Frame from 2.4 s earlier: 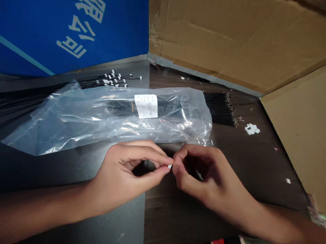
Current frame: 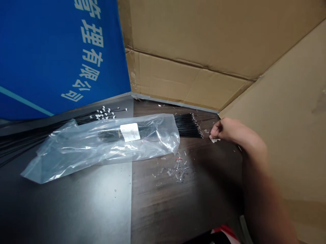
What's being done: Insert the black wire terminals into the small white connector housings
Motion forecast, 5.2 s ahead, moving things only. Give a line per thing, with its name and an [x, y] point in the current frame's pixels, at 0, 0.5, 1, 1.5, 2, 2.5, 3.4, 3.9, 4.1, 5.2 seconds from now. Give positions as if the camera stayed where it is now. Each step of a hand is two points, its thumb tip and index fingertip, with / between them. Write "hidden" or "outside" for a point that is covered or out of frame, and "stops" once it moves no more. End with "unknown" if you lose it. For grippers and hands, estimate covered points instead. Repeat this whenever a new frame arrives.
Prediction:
thin black wire with terminal: hidden hidden hidden hidden hidden hidden hidden hidden [167, 170] [158, 167]
right hand: [211, 133]/[214, 135] [209, 136]/[212, 137] [209, 135]/[210, 137] [166, 154]/[165, 157] [149, 172]/[152, 173] [201, 117]/[204, 117] unknown

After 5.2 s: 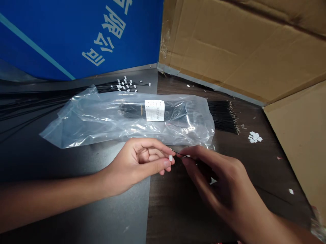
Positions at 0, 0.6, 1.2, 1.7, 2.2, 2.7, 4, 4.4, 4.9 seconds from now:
small white connector housing: [171, 158] [171, 164] [172, 167] [171, 165] [171, 164] [172, 161] [177, 176] [177, 175] [176, 171]
thin black wire with terminal: [187, 157] [184, 160] [184, 161] [182, 164] [193, 175] [196, 174] hidden hidden [179, 172]
left hand: [175, 166]/[174, 158] [175, 173]/[170, 167] [175, 174]/[176, 169] [175, 174]/[175, 167] [176, 171]/[174, 168] [176, 167]/[176, 163] [175, 173]/[182, 179] [174, 174]/[179, 181] [173, 171]/[180, 177]
right hand: [187, 163]/[178, 166] [188, 168]/[182, 174] [186, 167]/[181, 171] [181, 167]/[178, 176] [180, 170]/[174, 176] [181, 170]/[175, 173] [178, 182]/[188, 193] [176, 185]/[189, 192] [171, 181]/[189, 189]

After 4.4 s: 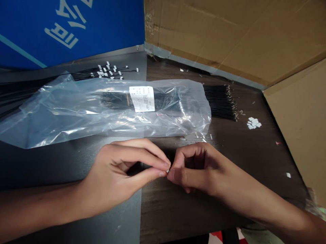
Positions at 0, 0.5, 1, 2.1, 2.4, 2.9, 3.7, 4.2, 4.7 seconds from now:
small white connector housing: [168, 170] [167, 166] [166, 164] [167, 163] [167, 164] [167, 165] [165, 165] [165, 167] [164, 169]
left hand: [165, 169]/[171, 177] [164, 166]/[171, 172] [166, 165]/[171, 169] [166, 165]/[172, 170] [166, 164]/[171, 169] [164, 166]/[172, 173] [159, 167]/[167, 175] [160, 169]/[165, 176] [159, 171]/[165, 178]
right hand: [167, 181]/[181, 188] [160, 178]/[181, 186] [161, 177]/[179, 185] [159, 175]/[176, 185] [160, 174]/[176, 183] [162, 179]/[175, 184] [163, 182]/[175, 182] [156, 180]/[180, 183] [154, 183]/[174, 183]

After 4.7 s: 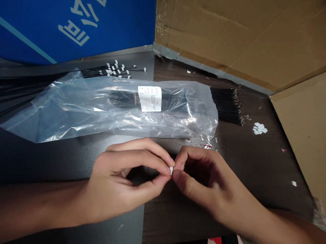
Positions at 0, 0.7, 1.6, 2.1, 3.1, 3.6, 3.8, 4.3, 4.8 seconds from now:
small white connector housing: [171, 170] [170, 163] [171, 169] [171, 169] [151, 129] hidden hidden hidden [89, 40]
thin black wire with terminal: [174, 173] [174, 167] [175, 171] [174, 171] [190, 158] hidden hidden hidden outside
left hand: [165, 171]/[173, 179] [166, 164]/[163, 174] [167, 169]/[169, 178] [168, 170]/[171, 178] [151, 130]/[157, 130] unknown
right hand: [161, 184]/[181, 185] [169, 177]/[176, 176] [170, 176]/[180, 182] [168, 178]/[180, 180] [173, 180]/[169, 177] [200, 158]/[179, 154] [193, 154]/[178, 153] [178, 157]/[169, 159] [188, 152]/[178, 156]

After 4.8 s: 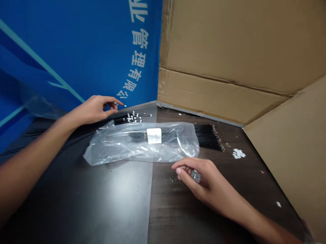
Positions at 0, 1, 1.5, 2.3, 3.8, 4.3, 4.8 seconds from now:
small white connector housing: hidden hidden [170, 178] [166, 183] [166, 176] [167, 172] [167, 175]
left hand: [120, 111]/[124, 106] [163, 203]/[196, 210] [162, 183]/[170, 179] [164, 181]/[164, 187] [169, 179]/[167, 180] [168, 178]/[171, 172] [170, 179]/[168, 175]
right hand: [179, 169]/[174, 174] [232, 145]/[234, 145] [167, 185]/[172, 175] [224, 127]/[225, 125] [289, 103]/[284, 103] unknown

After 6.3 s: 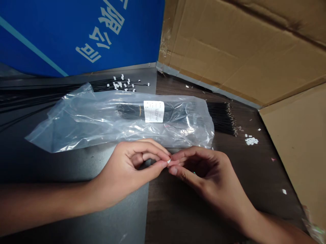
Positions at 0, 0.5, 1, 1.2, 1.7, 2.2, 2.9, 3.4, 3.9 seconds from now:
thin black wire with terminal: [176, 165] [175, 171] [185, 170] [189, 172] [197, 175] [197, 177] [174, 166] [174, 167] [174, 170]
left hand: [167, 162]/[171, 165] [167, 171]/[171, 170] [171, 170]/[176, 172] [170, 166]/[173, 168] [169, 166]/[171, 166] [169, 166]/[174, 167] [171, 166]/[173, 166] [170, 166]/[175, 168] [171, 167]/[175, 172]
right hand: [165, 178]/[170, 163] [171, 174]/[173, 169] [175, 171]/[177, 171] [172, 174]/[174, 166] [183, 170]/[180, 177] [173, 170]/[174, 178] [172, 167]/[176, 178] [172, 168]/[178, 178] [169, 177]/[177, 182]

